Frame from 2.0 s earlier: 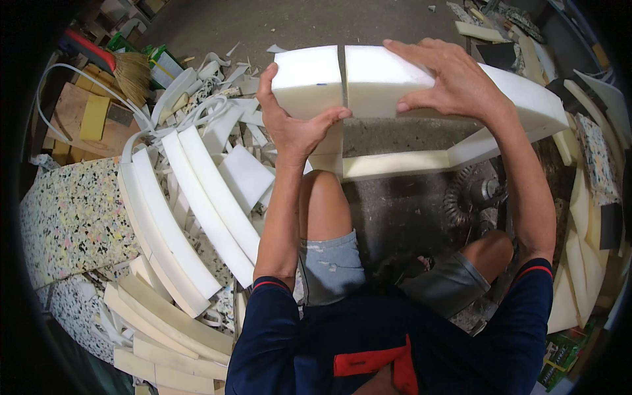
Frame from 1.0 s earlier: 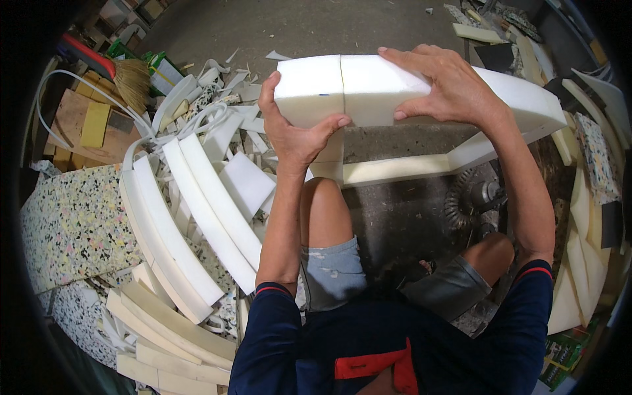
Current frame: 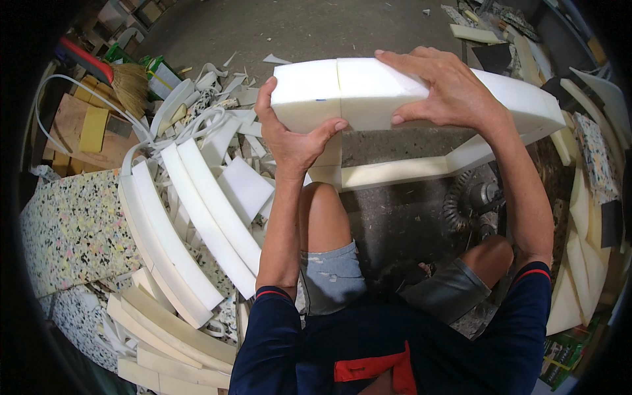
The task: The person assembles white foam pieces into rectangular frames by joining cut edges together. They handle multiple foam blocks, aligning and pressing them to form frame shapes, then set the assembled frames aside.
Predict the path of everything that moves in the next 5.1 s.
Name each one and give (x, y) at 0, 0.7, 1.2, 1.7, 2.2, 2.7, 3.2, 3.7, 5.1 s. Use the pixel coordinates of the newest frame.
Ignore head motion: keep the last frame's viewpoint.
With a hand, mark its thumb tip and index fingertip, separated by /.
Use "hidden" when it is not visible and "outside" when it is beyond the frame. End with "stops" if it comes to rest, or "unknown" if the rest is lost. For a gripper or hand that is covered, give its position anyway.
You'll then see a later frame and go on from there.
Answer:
white rectangular foam frame: (376, 100) (376, 98) (366, 91) (367, 90) (416, 211) (423, 248) (495, 221) (503, 141) (475, 133)
left hand: (350, 124)/(271, 78) (346, 119)/(271, 78) (313, 77)/(269, 50) (316, 88)/(264, 58) (373, 249)/(325, 182) (375, 289)/(360, 277) (348, 253)/(344, 240) (342, 188)/(271, 103) (353, 159)/(310, 93)
right hand: (396, 123)/(383, 55) (397, 117)/(378, 50) (382, 85)/(369, 45) (389, 94)/(377, 45) (446, 215)/(442, 166) (452, 265)/(444, 245) (413, 258)/(410, 244) (428, 175)/(446, 99) (395, 175)/(403, 118)

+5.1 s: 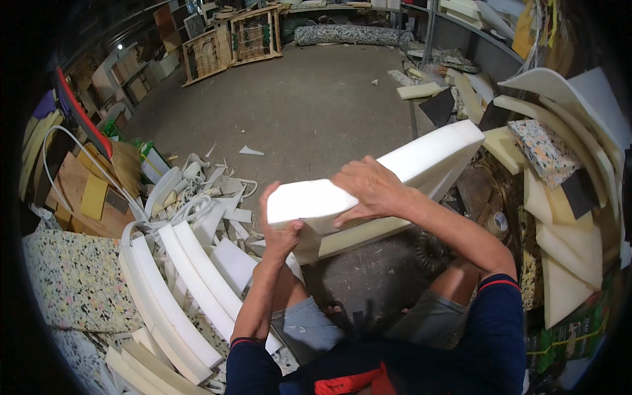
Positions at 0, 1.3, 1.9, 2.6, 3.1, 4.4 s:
white rectangular foam frame: (395, 183) (352, 87) (347, 167) (322, 163) (358, 153) (390, 192)
left hand: (303, 221)/(273, 181) (291, 188)/(240, 124) (369, 180)/(356, 135) (290, 210)/(266, 185) (364, 162)/(322, 130) (304, 152)/(287, 146)
right hand: (341, 230)/(340, 188) (416, 93)/(415, 66) (411, 154)/(428, 106) (340, 179)/(328, 127) (355, 115)/(355, 66) (456, 150)/(453, 97)

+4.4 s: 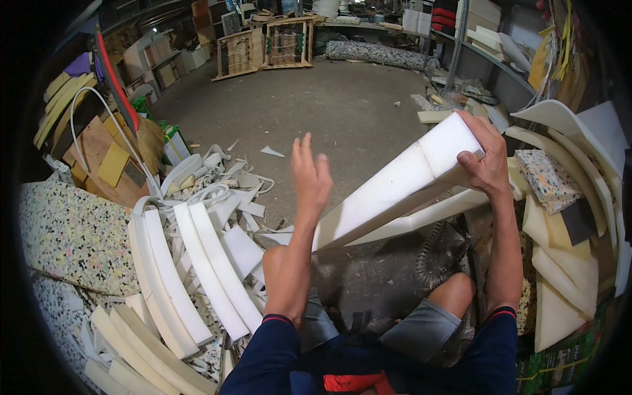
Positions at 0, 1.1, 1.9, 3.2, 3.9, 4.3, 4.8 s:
white rectangular foam frame: (400, 188) (421, 192) (399, 166) (396, 170) (401, 167) (333, 165) (325, 162)
left hand: (330, 149)/(316, 143) (424, 203)/(411, 169) (294, 172)/(280, 150) (410, 181)/(404, 123) (405, 192)/(397, 130) (413, 191)/(404, 127) (402, 182)/(398, 116)
right hand: (456, 155)/(460, 115) (442, 161)/(443, 155) (498, 164)/(499, 167) (421, 178)/(431, 164) (410, 186)/(434, 165) (426, 189)/(437, 164) (404, 203)/(441, 156)

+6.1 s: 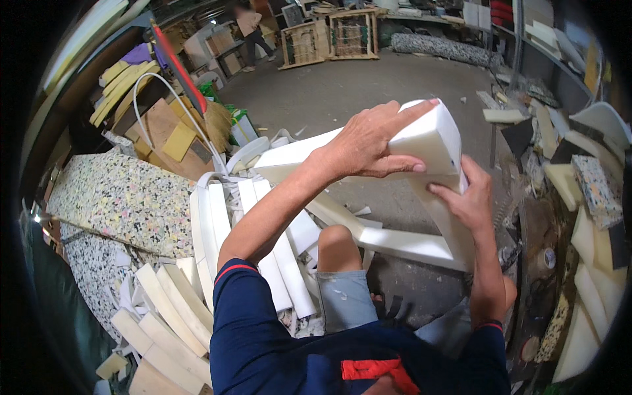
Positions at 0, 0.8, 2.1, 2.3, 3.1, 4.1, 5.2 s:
white rectangular foam frame: (380, 163) (405, 147) (437, 145) (433, 146) (429, 148) (430, 172) (413, 182)
left hand: (414, 168)/(421, 98) (335, 70)/(324, 39) (303, 141)/(310, 135) (302, 142)/(312, 139) (330, 157)/(335, 156) (362, 196)/(355, 183) (324, 138)/(321, 119)
right hand: (429, 190)/(447, 156) (503, 216)/(508, 221) (502, 197)/(507, 192) (500, 198)/(506, 194) (504, 205)/(508, 198) (500, 212)/(503, 203) (527, 188)/(517, 181)

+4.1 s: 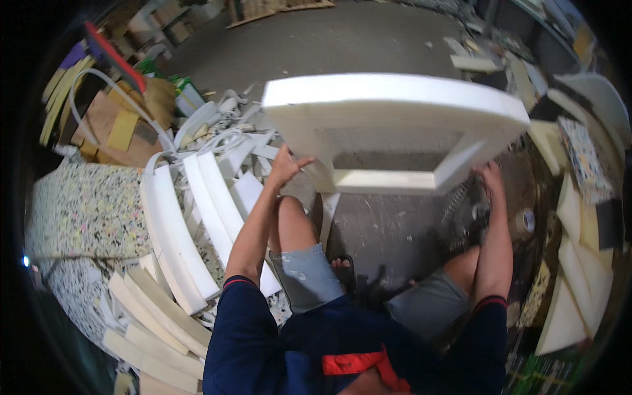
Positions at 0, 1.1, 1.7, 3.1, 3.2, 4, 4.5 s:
white rectangular foam frame: (390, 123) (350, 141) (289, 193) (569, 245) hidden (569, 214) (318, 266)
left hand: (312, 156)/(303, 142) (245, 102)/(247, 77) (188, 156)/(194, 140) (188, 74)/(220, 58) (181, 40)/(236, 13) outside (167, 141)/(184, 55)
right hand: (474, 168)/(477, 158) (507, 146)/(495, 136) (480, 149)/(467, 133) (601, 251)/(608, 215) (605, 285)/(612, 254) (590, 312)/(595, 295) (570, 215)/(567, 189)

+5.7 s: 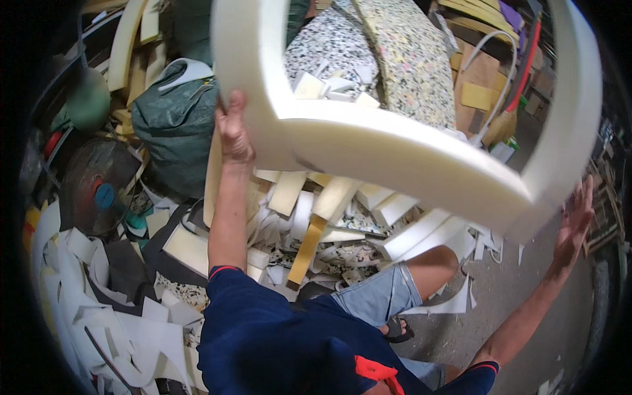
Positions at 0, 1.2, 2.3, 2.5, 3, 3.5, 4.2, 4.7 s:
white rectangular foam frame: (405, 143) (208, 99) stops
left hand: (235, 96)/(239, 81) (179, 149)/(190, 151) (428, 259)/(420, 266) (422, 261)/(419, 264) (409, 244)/(403, 250) (467, 280)/(476, 264) (456, 247)/(459, 246) (453, 265)/(461, 252)
right hand: (589, 215)/(586, 185) (467, 303)/(474, 302) (455, 334)/(466, 328) (454, 329)/(464, 325) (452, 317)/(461, 315) (446, 323)/(455, 319) unknown

